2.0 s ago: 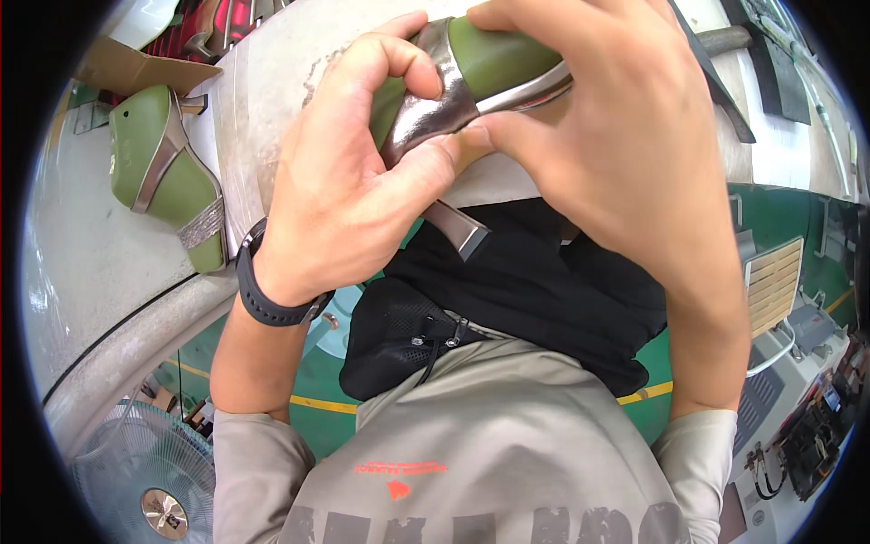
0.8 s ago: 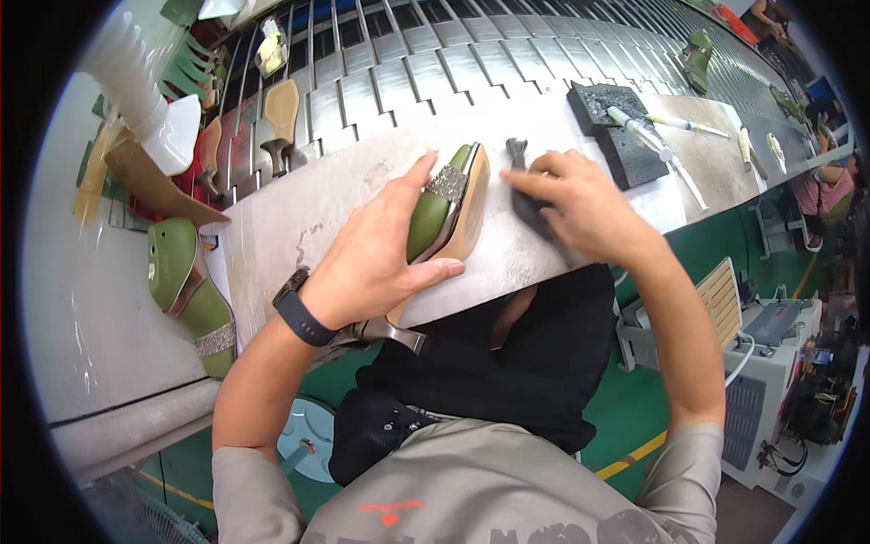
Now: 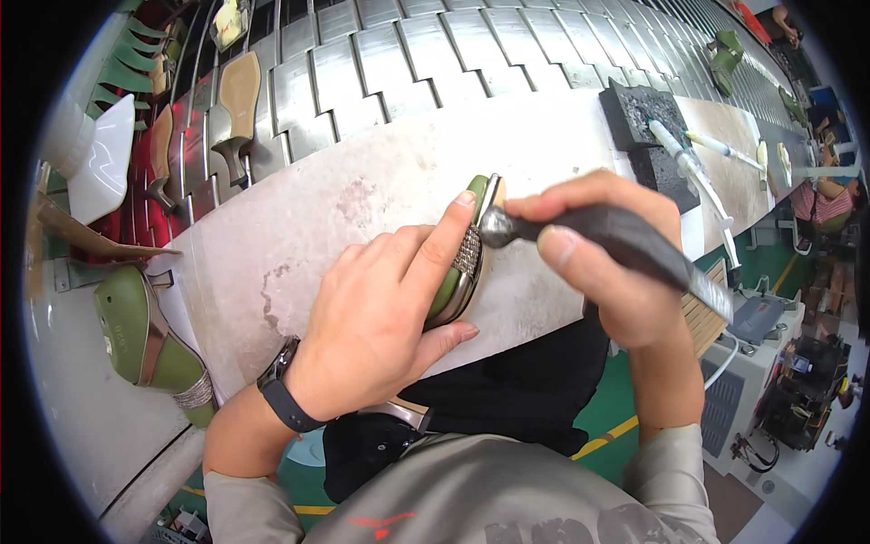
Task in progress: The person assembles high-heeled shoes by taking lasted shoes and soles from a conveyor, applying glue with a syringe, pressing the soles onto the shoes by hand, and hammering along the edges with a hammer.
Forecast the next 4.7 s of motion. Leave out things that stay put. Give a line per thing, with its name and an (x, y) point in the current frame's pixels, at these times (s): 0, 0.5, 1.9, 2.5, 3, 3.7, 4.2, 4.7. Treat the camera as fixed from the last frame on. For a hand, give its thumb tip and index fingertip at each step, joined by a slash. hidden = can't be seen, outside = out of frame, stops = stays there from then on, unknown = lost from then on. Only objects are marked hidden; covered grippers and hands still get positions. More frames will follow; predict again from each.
green lasted high-heeled shoe with metallic straps: (449, 283) (448, 282) (410, 299) (395, 298) (419, 291) (406, 287) (386, 423) (381, 430)
dark cobbler's hammer: (612, 238) (594, 322) (497, 416) (502, 399) (502, 419) (492, 416) (645, 329) (636, 517)
left hand: (449, 327)/(463, 190) (450, 334)/(457, 187) (419, 303)/(414, 237) (414, 291)/(406, 231) (430, 302)/(420, 240) (421, 279)/(407, 223) (508, 485)/(433, 108) (553, 438)/(596, 394)
right hand: (541, 235)/(533, 209) (526, 324)/(523, 277) (436, 390)/(442, 364) (432, 396)/(431, 365) (439, 406)/(439, 378) (423, 393)/(428, 368) (640, 398)/(650, 319) outside

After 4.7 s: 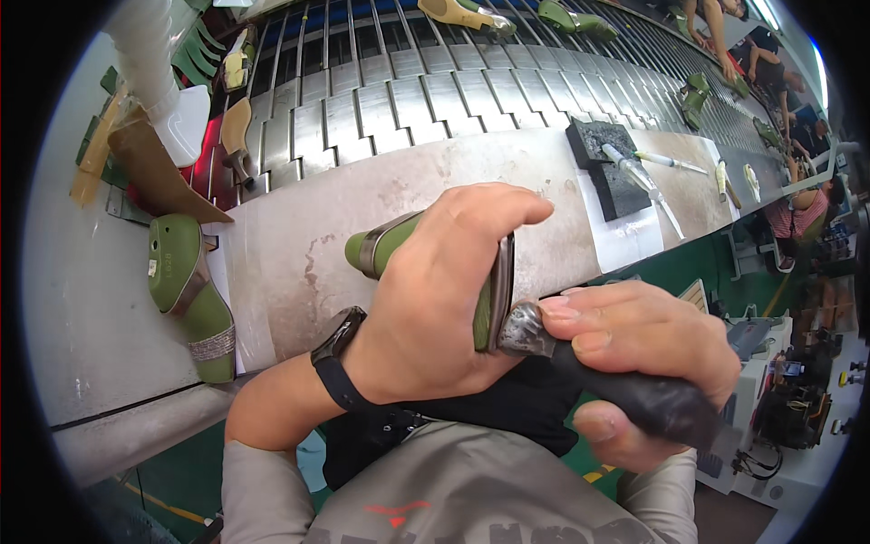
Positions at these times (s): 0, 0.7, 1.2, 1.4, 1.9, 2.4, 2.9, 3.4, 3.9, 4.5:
green lasted high-heeled shoe with metallic straps: (428, 265) (410, 290) (395, 274) (396, 274) (389, 270) (395, 268) (397, 267) (404, 266) (406, 258) (399, 254)
dark cobbler's hammer: (625, 388) (550, 369) (524, 305) (526, 288) (494, 334) (503, 412) (497, 310) (466, 194) (493, 199) (449, 188)
left hand: (537, 297)/(540, 196) (481, 356)/(430, 301) (439, 328)/(414, 288) (447, 330)/(421, 291) (426, 320)/(425, 295) (428, 314)/(425, 286) (429, 324)/(429, 299) (443, 332)/(443, 306) (384, 192)/(389, 167) (394, 201)/(407, 185)
right hand: (555, 440)/(587, 341) (510, 379)/(508, 343) (505, 322)/(500, 293) (513, 316)/(509, 276) (472, 361)/(470, 320) (466, 422)/(460, 394) (481, 344)/(481, 297) (453, 224)/(452, 222) (534, 161)/(500, 180) (483, 155)/(467, 174)

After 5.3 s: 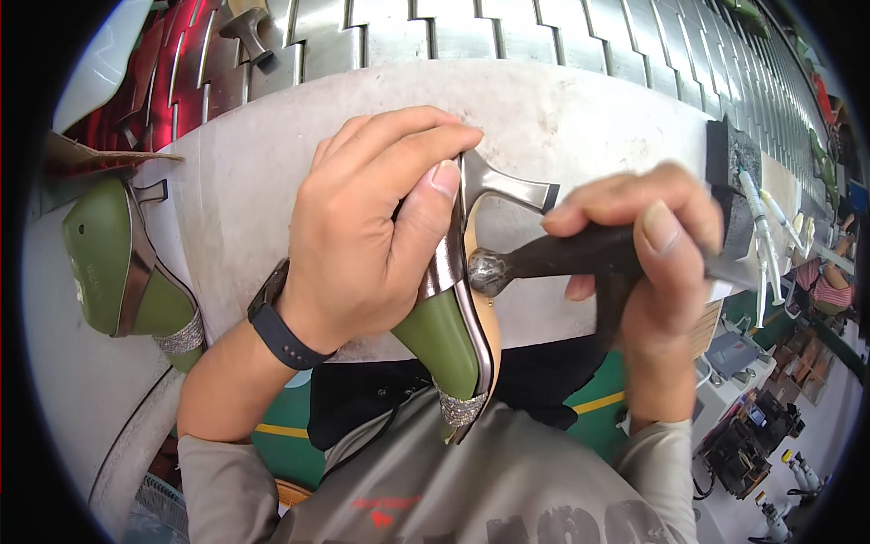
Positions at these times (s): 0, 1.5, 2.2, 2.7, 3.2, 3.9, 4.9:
green lasted high-heeled shoe with metallic straps: (442, 288) (443, 297) (448, 290) (651, 106) (684, 16) stops
dark cobbler's hammer: (598, 254) (603, 224) (659, 206) stops
tan sole with metallic heel: (247, 20) (247, 20) (247, 20) (247, 20) outside (634, 19) (653, 188)
left hand: (428, 168)/(458, 132) (444, 163)/(470, 131) (420, 382)/(393, 356) (395, 351)/(356, 276) (318, 15)/(286, 3) unknown
right hand: (656, 208)/(600, 209) (634, 184)/(605, 202) (540, 204)/(516, 185) (794, 122)/(746, 86) (678, 23)/(735, 15) (584, 71)/(574, 63) (549, 220)/(571, 196)

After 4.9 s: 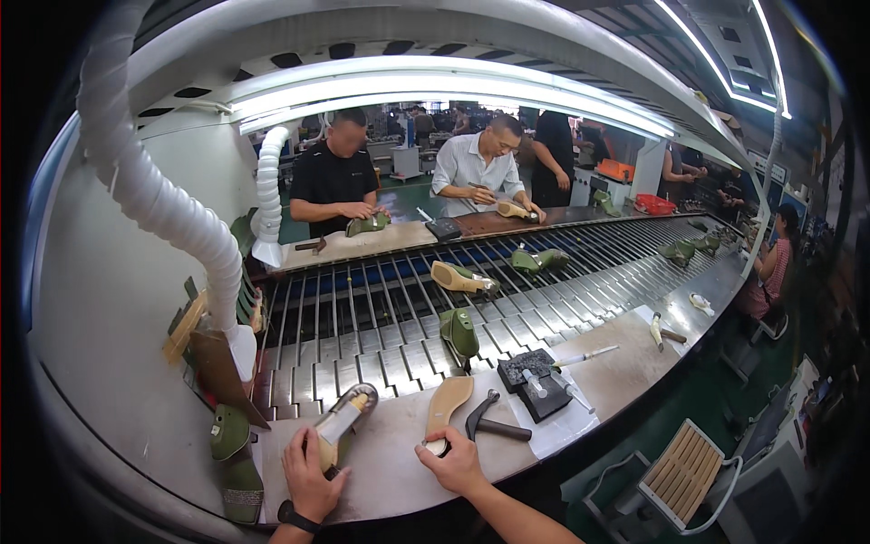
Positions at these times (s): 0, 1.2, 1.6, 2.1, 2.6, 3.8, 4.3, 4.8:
tan sole with metallic heel: (446, 411) (418, 411) (433, 430) (453, 490) (367, 469) (344, 459) (372, 432) (381, 422)
green lasted shoe with metallic straps: (343, 422) (301, 437) (338, 438) (351, 433) (308, 417) (315, 432) (297, 424) (308, 422)
left hand: (345, 470)/(313, 428) (256, 408)/(261, 382) (287, 394)/(299, 374) (320, 403)/(329, 372) (314, 420)/(363, 409) (348, 456)/(370, 417) (322, 366)/(379, 364) (362, 410)/(380, 362)
right hand: (418, 444)/(431, 436) (397, 446)/(417, 459) (439, 474)/(449, 468) (459, 508)/(449, 504) (384, 488)/(371, 494) (382, 488)/(369, 494) (400, 426)/(389, 436) (413, 419)/(401, 426)

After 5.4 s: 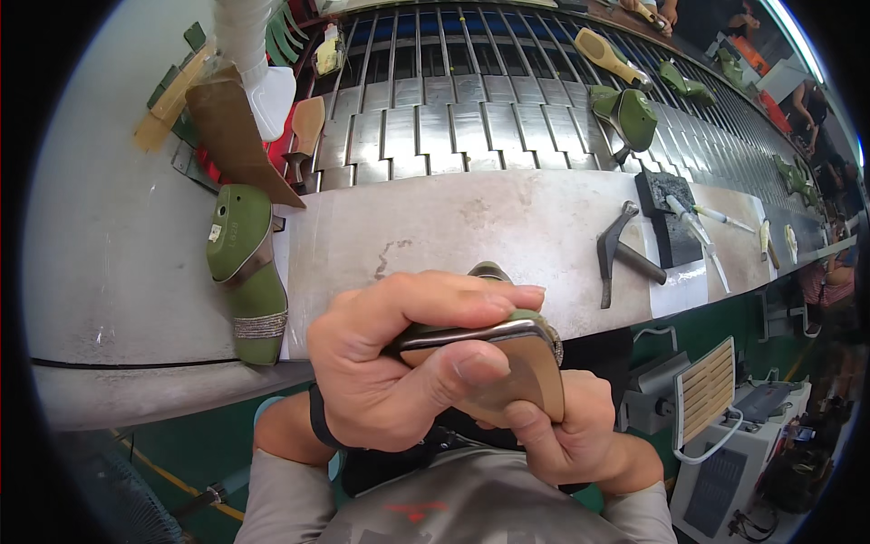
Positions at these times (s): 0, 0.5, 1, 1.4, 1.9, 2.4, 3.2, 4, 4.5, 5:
tan sole with metallic heel: (510, 378) (433, 369) (408, 343) (394, 316) (407, 308) (598, 285) (513, 329) (491, 318) (499, 309) (523, 291)
green lasted shoe with metallic straps: (496, 320) (466, 316) (455, 298) (441, 280) (459, 271) (559, 281) (484, 307) (471, 299) (470, 298) (487, 293)
left hand: (479, 357)/(499, 300) (422, 289)/(387, 269) (403, 271)/(372, 229) (364, 226)/(348, 209) (363, 219)/(350, 202) (463, 166)/(518, 195) (492, 205)/(523, 234) (440, 194)/(514, 237) (508, 186)/(522, 206) (521, 170)/(533, 189)
right hand: (490, 408)/(494, 400) (436, 408)/(447, 384) (440, 377)/(453, 370) (447, 348)/(474, 351) (456, 340)/(495, 337) (652, 255)/(648, 217) (521, 303)/(521, 264) (506, 298)/(508, 264) (507, 249)/(513, 226) (513, 240)/(532, 259)

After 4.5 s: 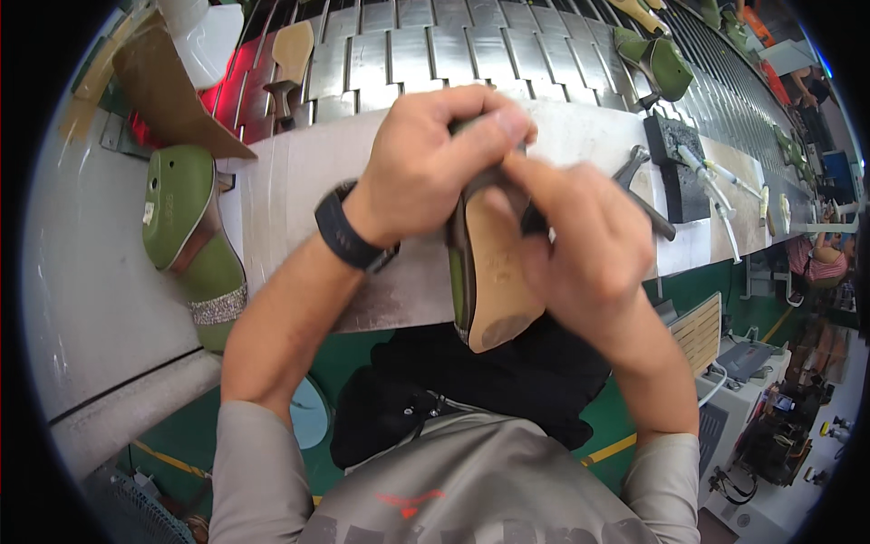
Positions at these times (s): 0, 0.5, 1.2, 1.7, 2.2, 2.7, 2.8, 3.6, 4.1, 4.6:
tan sole with metallic heel: (498, 265) (523, 239) (527, 246) (532, 248) (535, 247) (535, 248) (534, 249) (532, 236) (499, 222) (485, 270)
green lasted shoe with metallic straps: (459, 252) (478, 241) (487, 245) (492, 250) (499, 247) (498, 248) (496, 249) (495, 245) (472, 240) (477, 228)
left hand: (510, 107)/(523, 134) (524, 88)/(535, 115) (518, 76)/(545, 120) (525, 88)/(547, 116) (519, 84)/(546, 116) (526, 81)/(550, 110) (524, 80)/(544, 113) (531, 77)/(557, 110) (461, 182)/(437, 138) (471, 272)/(449, 226)
right hand: (507, 188)/(518, 159) (511, 176)/(531, 199) (501, 174)/(545, 197) (515, 199)/(536, 201) (509, 180)/(545, 204) (518, 202)/(549, 220) (515, 204)/(549, 223) (519, 238)/(517, 194) (507, 250)/(527, 175) (513, 233)/(537, 174)

